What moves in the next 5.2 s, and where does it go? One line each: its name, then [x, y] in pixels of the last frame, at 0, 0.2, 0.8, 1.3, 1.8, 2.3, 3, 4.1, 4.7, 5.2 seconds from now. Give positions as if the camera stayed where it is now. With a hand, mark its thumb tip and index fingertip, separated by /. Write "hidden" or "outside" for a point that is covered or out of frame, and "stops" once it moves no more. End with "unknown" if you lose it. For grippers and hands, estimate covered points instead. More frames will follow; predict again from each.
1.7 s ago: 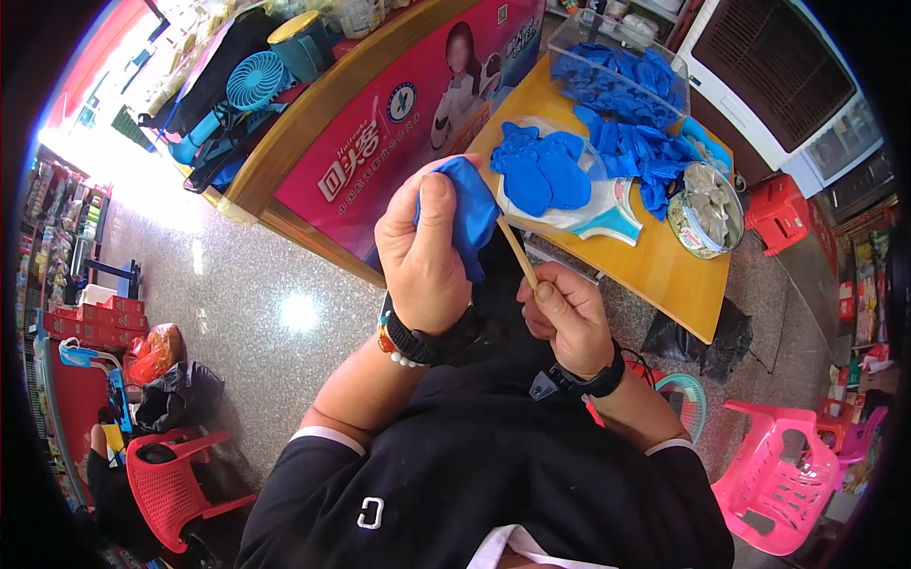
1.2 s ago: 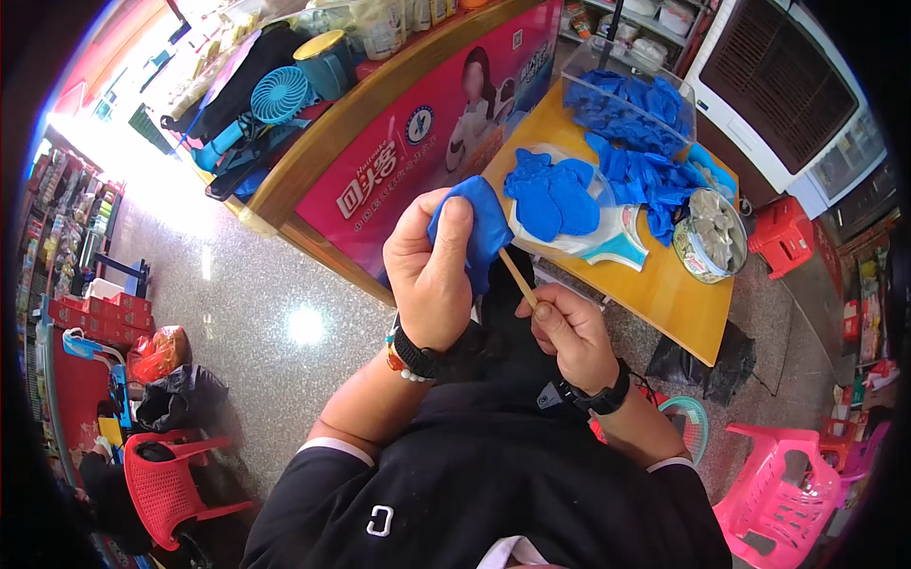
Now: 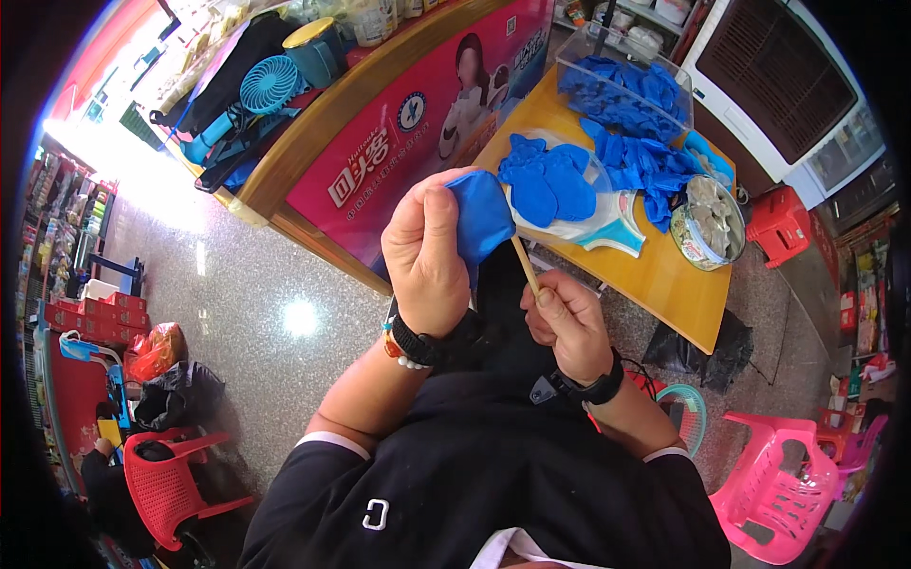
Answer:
blue fabric piece: [481, 216] [487, 220] [482, 227] [479, 231] [484, 249] [497, 249] [530, 222] [511, 244] [480, 235] [487, 231]
wooden stick: [525, 265] [524, 271] [515, 271] [508, 271] [513, 282] [534, 284] [559, 261] [540, 263] [517, 260] [521, 263]
left hand: [435, 185]/[464, 167] [457, 196]/[475, 189] [448, 190]/[460, 180] [443, 192]/[453, 195] [481, 208]/[482, 207] [471, 232]/[479, 210] [533, 289]/[535, 278] [509, 232]/[508, 243] [454, 198]/[466, 209] [471, 197]/[478, 224]
right hand: [542, 289]/[527, 304] [540, 292]/[525, 309] [533, 293]/[519, 305] [523, 289]/[511, 306] [530, 296]/[520, 311] [553, 300]/[542, 308] [569, 267]/[555, 277] [551, 282]/[541, 283] [535, 284]/[534, 281] [534, 291]/[522, 302]

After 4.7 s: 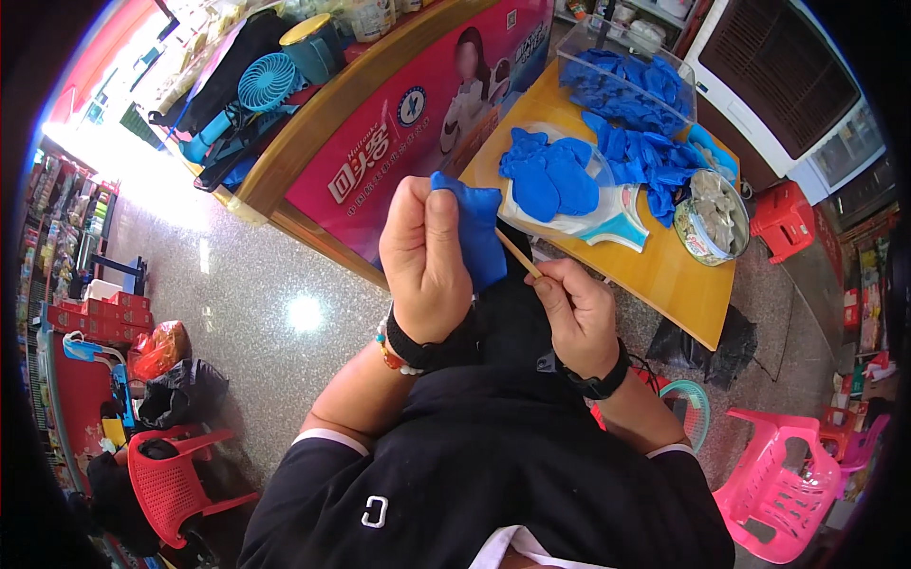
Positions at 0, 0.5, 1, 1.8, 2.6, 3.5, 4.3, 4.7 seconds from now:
blue fabric piece: [478, 230] [486, 226] [486, 223] [507, 230] [486, 227] [481, 243] [494, 241] [504, 246]
wooden stick: [518, 255] [522, 258] [543, 251] [535, 271] [523, 269] [527, 272] [536, 265] [541, 261]
left hand: [452, 192]/[465, 204] [470, 191]/[477, 219] [496, 194]/[508, 198] [514, 201]/[521, 206] [445, 181]/[489, 180] [452, 190]/[454, 191] [479, 202]/[476, 219] [478, 208]/[474, 227]
right hand: [536, 279]/[535, 276] [536, 287]/[523, 298] [551, 271]/[546, 269] [541, 284]/[529, 281] [537, 284]/[523, 291] [538, 287]/[523, 292] [525, 288]/[510, 295] [547, 269]/[545, 260]

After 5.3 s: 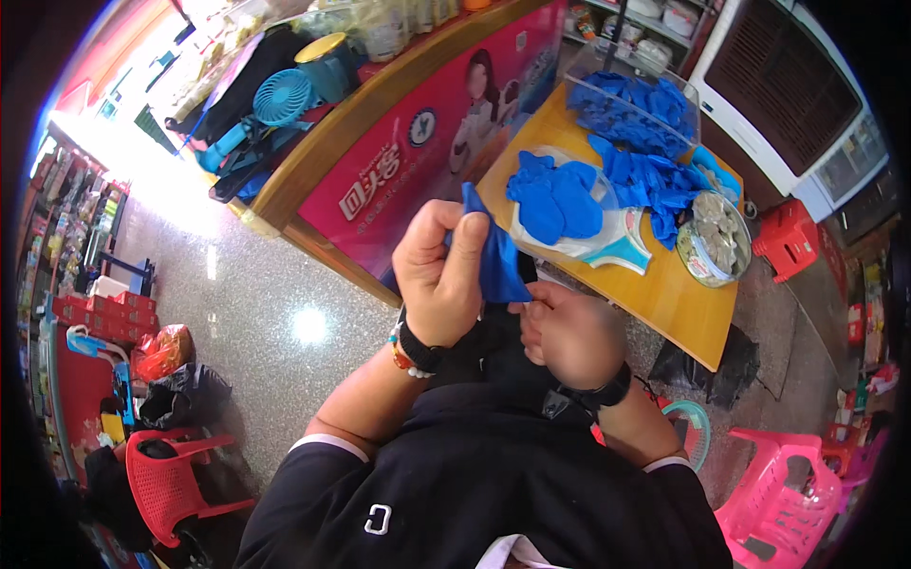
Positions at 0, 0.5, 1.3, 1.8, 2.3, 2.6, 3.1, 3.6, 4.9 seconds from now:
blue fabric piece: [498, 262] [515, 241] [505, 252] [506, 251] [511, 260] [510, 260] [504, 264] [506, 262] [499, 247]
wooden stick: [558, 278] [566, 270] [542, 286] [539, 286] [536, 302] [543, 287] [533, 297] [527, 297] [533, 288]
left hand: [481, 216]/[482, 233] [482, 209]/[495, 208] [477, 220]/[496, 229] [471, 220]/[490, 220] [484, 236]/[506, 235] [477, 229]/[496, 222] [469, 228]/[491, 231] [478, 229]/[496, 237] [497, 287]/[471, 183]
right hand: [534, 309]/[519, 304] [570, 280]/[567, 266] [553, 297]/[544, 288] [546, 304]/[542, 293] [546, 312]/[529, 306] [552, 301]/[549, 294] [543, 313]/[530, 322] [538, 309]/[529, 318] [548, 307]/[541, 309]

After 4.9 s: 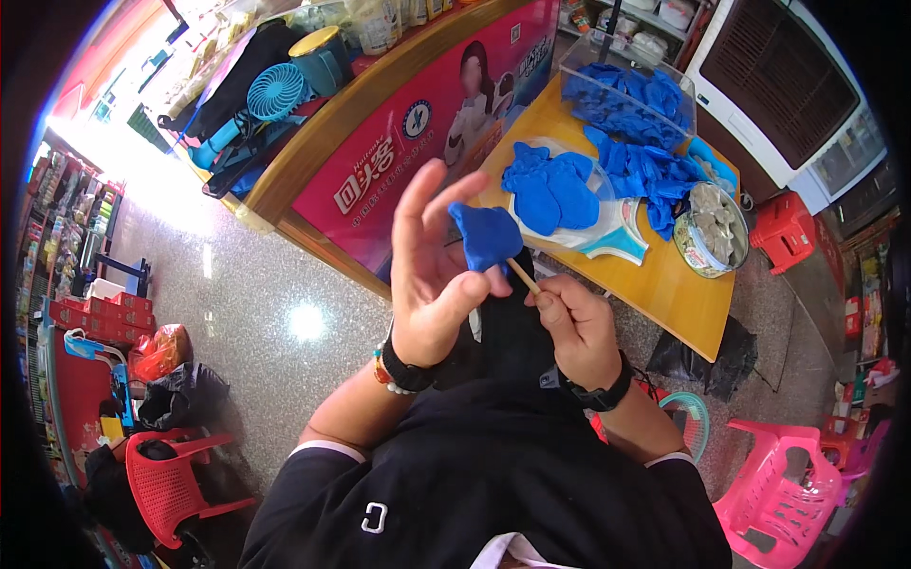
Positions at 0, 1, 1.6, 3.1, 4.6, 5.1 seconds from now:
blue fabric piece: [487, 235] [508, 263] [494, 243] [493, 221] [486, 226] [481, 251]
wooden stick: [524, 277] [543, 287] [525, 275] [532, 254] [531, 256] [520, 266]
left hand: [485, 275]/[457, 172] [492, 246]/[487, 275] [470, 223]/[476, 231] [493, 249]/[488, 254] [495, 258]/[496, 217] [488, 245]/[488, 257]
right hand: [540, 296]/[533, 298] [546, 289]/[541, 289] [537, 280]/[534, 277] [542, 273]/[531, 287] [549, 279]/[546, 282] [538, 280]/[535, 280]

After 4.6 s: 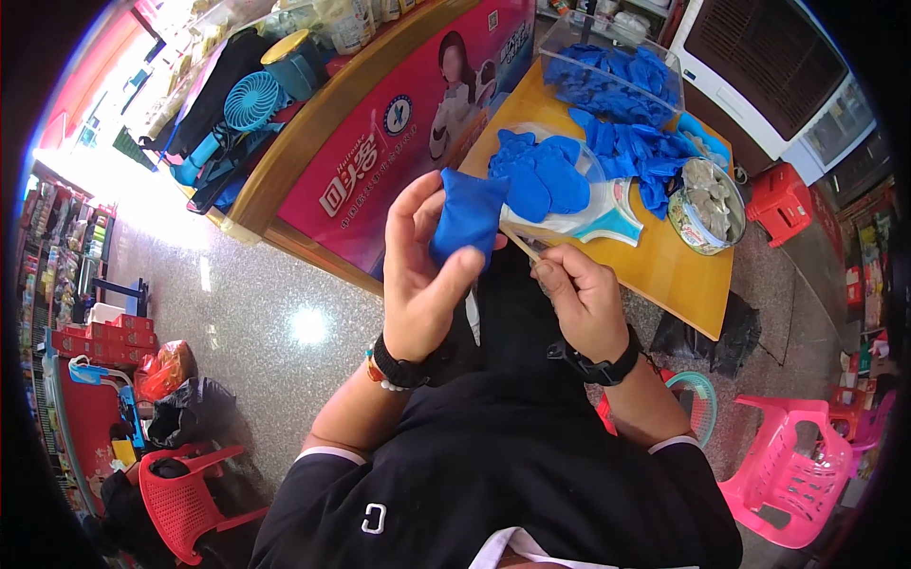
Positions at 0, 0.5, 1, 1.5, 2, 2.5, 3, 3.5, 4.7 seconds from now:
blue fabric piece: [468, 218] [468, 244] [456, 252] [458, 279] [452, 246] [457, 252] [468, 252] [467, 266] [470, 271]
wooden stick: [521, 245] [510, 255] [509, 261] [509, 266] [501, 266] [498, 255] [501, 258] [510, 290] hidden
left hand: [480, 250]/[479, 208] [474, 236]/[476, 249] [421, 213]/[434, 199] [448, 236]/[454, 229] [427, 211]/[434, 198] [435, 221]/[435, 214] [438, 217]/[441, 191] [441, 224]/[448, 217] [446, 229]/[445, 235]
right hand: [541, 267]/[539, 270] [529, 269]/[527, 269] [530, 278]/[530, 277] [528, 281]/[531, 276] [516, 275]/[511, 281] [520, 279]/[515, 284] [522, 279]/[521, 283] [518, 295]/[509, 313] [523, 292]/[509, 315]

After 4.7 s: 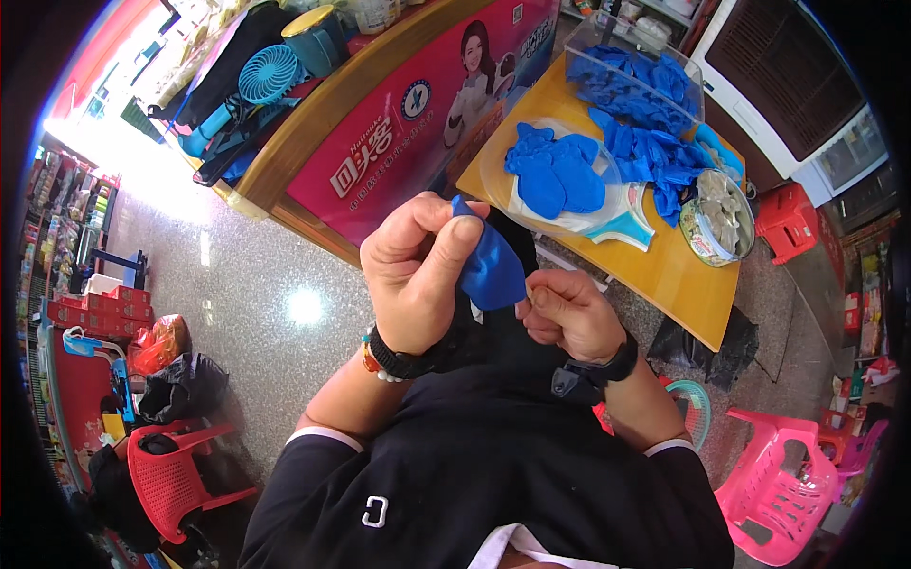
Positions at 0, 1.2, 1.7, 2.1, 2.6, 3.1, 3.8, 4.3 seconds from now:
blue fabric piece: [491, 265] [483, 235] [485, 242] [474, 236] [478, 221] [482, 226] [494, 221] [571, 191]
wooden stick: hidden [517, 273] [513, 280] [508, 255] [511, 245] [514, 246] [573, 188] [623, 211]
left hand: [470, 219]/[467, 226] [517, 231]/[510, 234] [521, 228]/[509, 237] [471, 197]/[483, 195] [453, 181]/[470, 175] [467, 189]/[471, 183] [442, 186]/[447, 187] [472, 198]/[478, 196]
right hand: [537, 289]/[521, 312] [522, 287]/[517, 286] [521, 291]/[508, 307] [524, 276]/[516, 282] [523, 272]/[511, 288] [526, 261]/[515, 277] [530, 229]/[529, 237] [599, 219]/[601, 232]

